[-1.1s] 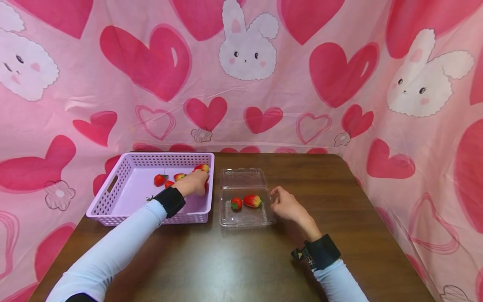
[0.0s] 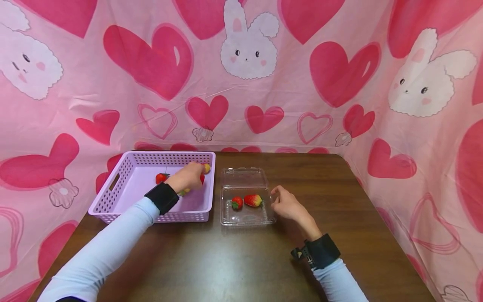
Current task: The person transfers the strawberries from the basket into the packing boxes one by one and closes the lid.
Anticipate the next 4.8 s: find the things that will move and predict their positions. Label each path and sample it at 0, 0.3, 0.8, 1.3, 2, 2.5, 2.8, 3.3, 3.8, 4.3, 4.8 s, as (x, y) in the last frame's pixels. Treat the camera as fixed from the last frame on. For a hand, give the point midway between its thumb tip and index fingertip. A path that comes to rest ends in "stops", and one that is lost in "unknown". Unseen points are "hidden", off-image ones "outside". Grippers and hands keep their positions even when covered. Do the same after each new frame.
red strawberry with yellow top: (202, 179) (201, 176) (203, 176) (207, 176) (216, 180) (224, 184) (229, 189) (233, 198) (235, 207) (236, 211) (236, 213)
left hand: (199, 183) (199, 181) (203, 179) (207, 180) (218, 184) (226, 189) (232, 193) (236, 203) (238, 211) (237, 215) (235, 217)

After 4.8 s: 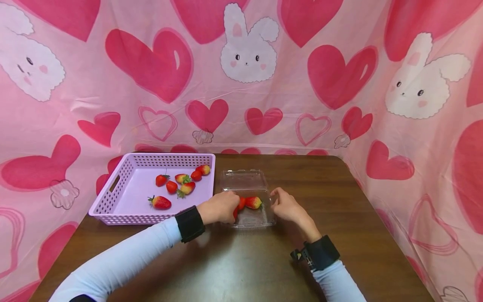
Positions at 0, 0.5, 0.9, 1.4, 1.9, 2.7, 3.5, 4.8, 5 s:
left hand: (234, 218) (234, 220) (235, 219) (238, 211) (238, 201) (227, 180) (208, 175) (192, 184) (190, 186)

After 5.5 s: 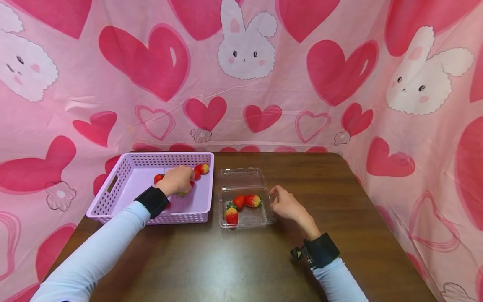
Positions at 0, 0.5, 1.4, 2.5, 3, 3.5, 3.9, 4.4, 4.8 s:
red strawberry with yellow top: (188, 186) (188, 186) (191, 183) (204, 175) (208, 175) (215, 177) (221, 180) (228, 186) (233, 192)
left hand: (186, 187) (187, 188) (189, 187) (204, 178) (209, 178) (215, 180) (224, 184) (231, 192) (235, 196)

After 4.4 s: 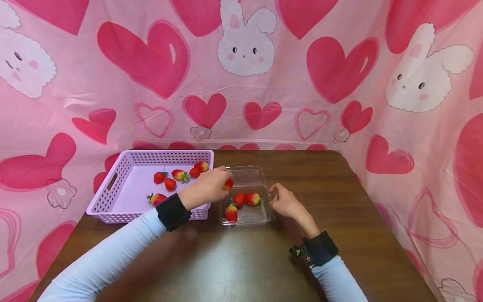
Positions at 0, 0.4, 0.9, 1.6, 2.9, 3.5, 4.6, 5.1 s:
red strawberry with yellow top: (228, 184) (233, 189) (238, 196) (243, 203) (247, 209) (247, 210) (246, 210) (243, 213)
left hand: (231, 189) (235, 194) (241, 198) (248, 205) (250, 214) (250, 215) (250, 214) (244, 196)

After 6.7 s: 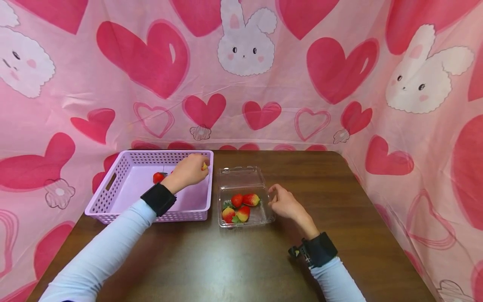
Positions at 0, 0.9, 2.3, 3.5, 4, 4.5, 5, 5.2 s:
small red strawberry: hidden hidden (196, 170) (197, 171) (197, 170) (201, 168) (205, 166) (206, 166)
left hand: (206, 168) (198, 169) (195, 173) (196, 174) (197, 174) (201, 170) (205, 168) (206, 168)

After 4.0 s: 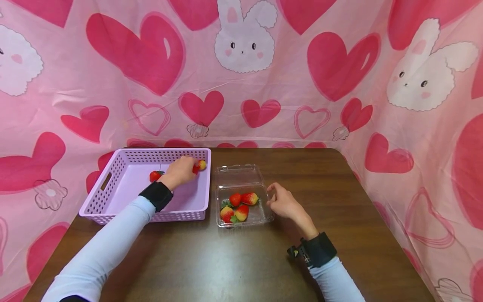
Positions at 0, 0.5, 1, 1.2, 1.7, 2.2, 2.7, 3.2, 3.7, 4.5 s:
small red strawberry: (195, 169) (198, 167) (202, 166) (203, 165) (207, 165) (213, 168) (220, 172) (226, 180) (228, 186) (232, 195)
left hand: (195, 173) (199, 169) (203, 167) (204, 167) (208, 167) (214, 171) (222, 174) (229, 183) (231, 188) (235, 199)

